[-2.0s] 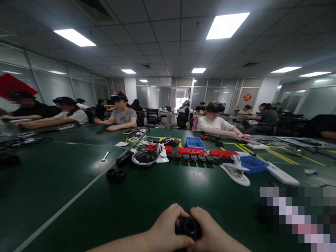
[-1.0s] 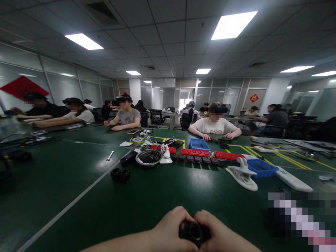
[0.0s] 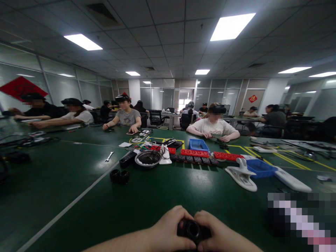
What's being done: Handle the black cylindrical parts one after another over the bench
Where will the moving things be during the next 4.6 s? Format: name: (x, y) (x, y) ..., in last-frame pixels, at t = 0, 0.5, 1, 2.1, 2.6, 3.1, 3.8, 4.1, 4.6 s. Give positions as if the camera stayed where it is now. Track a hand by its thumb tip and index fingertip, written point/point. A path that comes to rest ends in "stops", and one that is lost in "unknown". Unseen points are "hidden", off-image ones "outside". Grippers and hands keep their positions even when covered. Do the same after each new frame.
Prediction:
left hand: outside/(191, 224) (193, 249)/(187, 222) outside/(192, 228) outside/(192, 227) (192, 247)/(188, 221) outside/(193, 229) (192, 247)/(188, 223) (191, 251)/(191, 226) outside/(191, 228)
right hand: outside/(193, 234) (186, 249)/(192, 230) outside/(194, 237) outside/(192, 235) (188, 245)/(192, 229) outside/(189, 238) (189, 246)/(193, 228) outside/(189, 233) outside/(195, 236)

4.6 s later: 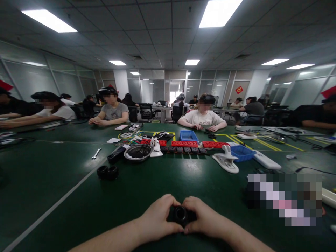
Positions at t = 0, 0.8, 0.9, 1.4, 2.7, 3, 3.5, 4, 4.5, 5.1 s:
black cylindrical threaded part: (180, 214) (180, 214) (180, 214) (180, 215) (180, 213) (179, 210) (176, 214) (164, 205) (90, 186) (88, 187)
black cylindrical ring nut: (186, 217) (186, 217) (187, 217) (186, 217) (185, 214) (185, 212) (185, 195) (187, 197) (186, 202) (186, 205)
left hand: (181, 233)/(179, 212) (180, 231)/(181, 212) (181, 232)/(181, 212) (181, 232)/(178, 214) (181, 228)/(178, 211) (182, 233)/(180, 199) (182, 232)/(177, 211) (167, 220)/(166, 205) (97, 190)/(90, 191) (98, 188)/(91, 179)
right hand: (184, 237)/(183, 218) (186, 235)/(183, 218) (185, 237)/(183, 218) (177, 242)/(183, 215) (176, 232)/(184, 214) (179, 241)/(178, 195) (182, 202)/(182, 190) (184, 201)/(185, 183) (183, 204)/(181, 190) (183, 200)/(184, 185)

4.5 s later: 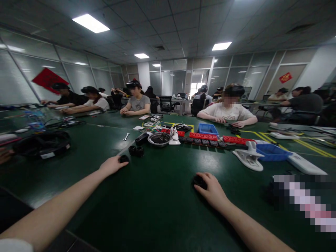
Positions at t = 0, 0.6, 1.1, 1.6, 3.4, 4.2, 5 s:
black cylindrical ring nut: (200, 183) (199, 183) (200, 181) (128, 175) (123, 160) (129, 154) (129, 154)
left hand: (129, 162)/(124, 162) (131, 160)/(125, 154) (203, 190)/(203, 177) (134, 177)/(132, 171) (128, 163)/(122, 157) (197, 203)/(204, 179) (197, 210)/(195, 185)
right hand: (197, 185)/(195, 175) (197, 181)/(198, 170) (212, 173)/(205, 176) (201, 177)/(199, 185) (199, 179)/(198, 187) unknown

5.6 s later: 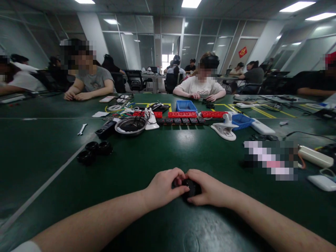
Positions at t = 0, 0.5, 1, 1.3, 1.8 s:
left hand: (187, 188)/(185, 181) (190, 198)/(194, 175) (191, 199)/(186, 181) (188, 196)/(185, 180) (186, 199)/(193, 177)
right hand: (190, 201)/(184, 185) (188, 208)/(182, 182) (188, 202)/(189, 187) (181, 199)/(188, 184) (193, 202)/(187, 187)

